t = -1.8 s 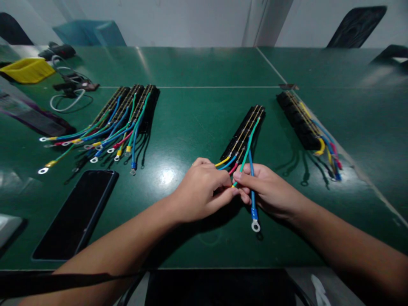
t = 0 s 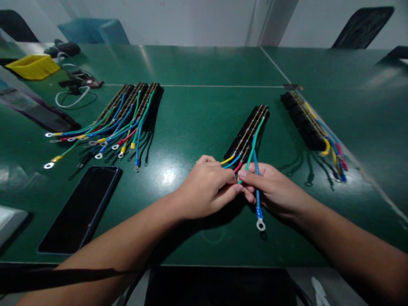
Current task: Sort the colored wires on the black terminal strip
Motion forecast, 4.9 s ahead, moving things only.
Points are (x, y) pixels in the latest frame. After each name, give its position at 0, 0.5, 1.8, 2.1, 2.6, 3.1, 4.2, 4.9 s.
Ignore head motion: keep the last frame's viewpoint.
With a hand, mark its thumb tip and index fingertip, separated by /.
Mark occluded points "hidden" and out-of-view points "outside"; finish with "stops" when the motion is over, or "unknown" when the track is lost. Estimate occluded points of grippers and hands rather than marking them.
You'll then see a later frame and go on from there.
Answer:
left hand: (241, 187)/(230, 192) (240, 186)/(230, 192) (248, 195)/(232, 192) (241, 186)/(229, 191) (242, 188)/(231, 192) (242, 188)/(231, 192) (248, 195)/(232, 194) (241, 186)/(231, 192)

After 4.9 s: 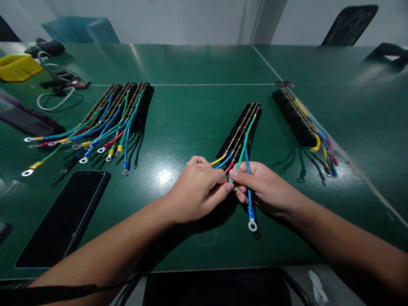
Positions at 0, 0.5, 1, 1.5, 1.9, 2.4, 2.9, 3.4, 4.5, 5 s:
right hand: (227, 172)/(233, 182) (228, 172)/(234, 182) (227, 171)/(233, 182) (226, 172)/(232, 184) (225, 174)/(231, 184) (221, 172)/(227, 183) (224, 169)/(231, 181) (226, 167)/(233, 182) (233, 159)/(231, 173) (226, 169)/(230, 175)

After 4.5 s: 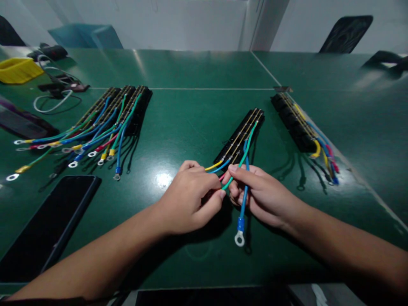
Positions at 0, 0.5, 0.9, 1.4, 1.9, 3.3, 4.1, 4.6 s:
right hand: (229, 166)/(226, 180) (221, 177)/(225, 182) (220, 178)/(218, 184) (220, 180)/(214, 181) (220, 177)/(224, 186) (220, 183)/(225, 190) (221, 179)/(224, 189) (221, 178)/(225, 190)

